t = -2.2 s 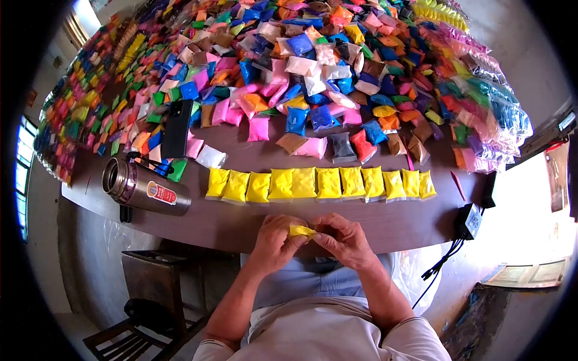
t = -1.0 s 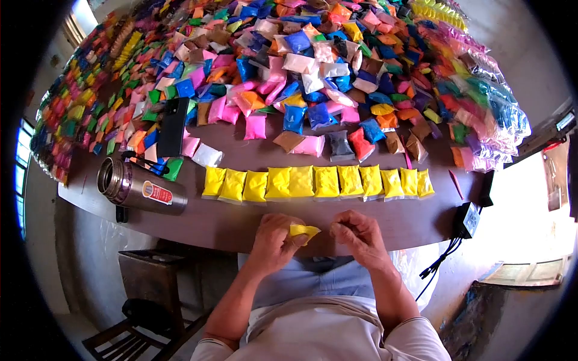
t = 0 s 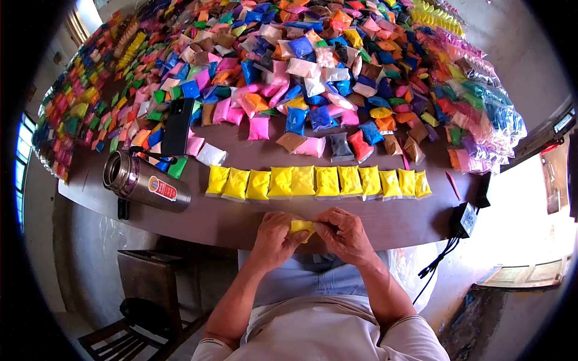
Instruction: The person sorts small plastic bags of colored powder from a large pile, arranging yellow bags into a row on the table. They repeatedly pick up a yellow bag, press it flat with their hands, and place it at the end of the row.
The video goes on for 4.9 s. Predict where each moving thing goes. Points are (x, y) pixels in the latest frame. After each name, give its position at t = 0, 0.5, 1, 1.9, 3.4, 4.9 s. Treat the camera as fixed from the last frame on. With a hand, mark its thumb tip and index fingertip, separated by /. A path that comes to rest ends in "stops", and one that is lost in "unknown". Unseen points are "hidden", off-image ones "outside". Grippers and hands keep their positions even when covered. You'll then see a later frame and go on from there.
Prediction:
right hand: (318, 226)/(317, 219) (318, 222)/(313, 216) (323, 216)/(321, 219) (313, 220)/(309, 221) (319, 233)/(321, 218) (317, 234)/(309, 225)

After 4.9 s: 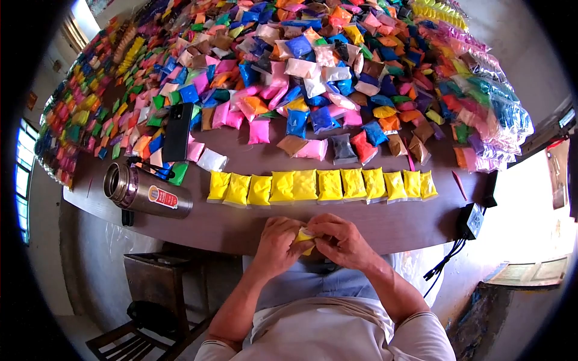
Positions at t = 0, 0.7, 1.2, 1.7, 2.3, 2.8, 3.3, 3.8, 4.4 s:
right hand: (319, 240)/(311, 231) (334, 230)/(333, 226) (316, 228)/(314, 225) (328, 219)/(327, 218) (324, 226)/(323, 222) (320, 226)/(316, 220) (339, 214)/(334, 208) (324, 228)/(319, 223) (348, 216)/(346, 214)

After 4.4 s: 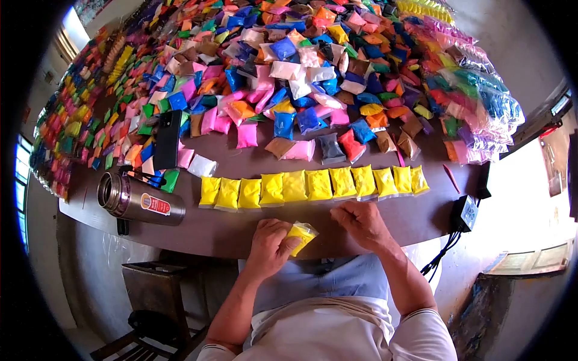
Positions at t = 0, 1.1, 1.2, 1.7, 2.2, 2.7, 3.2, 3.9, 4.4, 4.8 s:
right hand: (338, 215)/(336, 213) (340, 209)/(341, 214) (343, 213)/(344, 216) (313, 244)/(312, 225) (314, 243)/(313, 229) (315, 241)/(314, 229) (310, 236)/(309, 229) (298, 242)/(296, 227) (305, 236)/(303, 225) (310, 234)/(309, 224)

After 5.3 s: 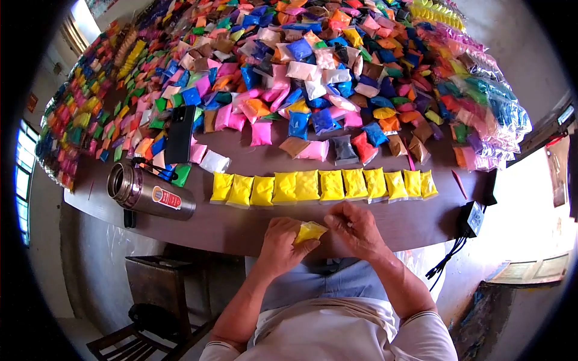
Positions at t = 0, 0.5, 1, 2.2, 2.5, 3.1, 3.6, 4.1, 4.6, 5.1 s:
small bag of yellow powder: (310, 232) (308, 233) (308, 235) (310, 231) (311, 231) (309, 231) (310, 231) (314, 229) (319, 225) (332, 226)
right hand: (329, 219)/(330, 217) (315, 227)/(316, 222) (315, 227)/(313, 218) (326, 230)/(324, 228) (323, 226)/(321, 224) (314, 218)/(310, 218) (322, 228)/(320, 225) (321, 223)/(317, 213) (318, 230)/(313, 224) (322, 235)/(321, 222)

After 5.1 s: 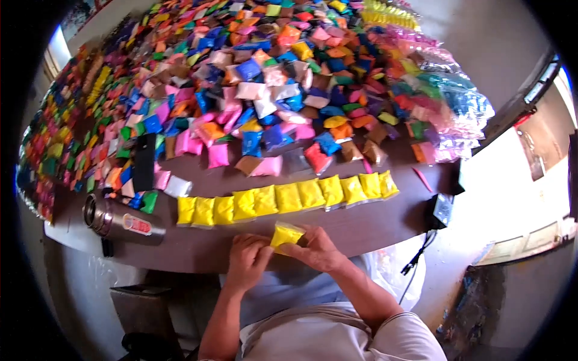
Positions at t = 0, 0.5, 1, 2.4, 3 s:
small bag of yellow powder: (286, 236) (410, 175) (401, 182) stops
right hand: (281, 246)/(280, 234) (415, 179)/(416, 174) (403, 186)/(406, 175) (334, 192)/(338, 184) (287, 206)/(287, 193)

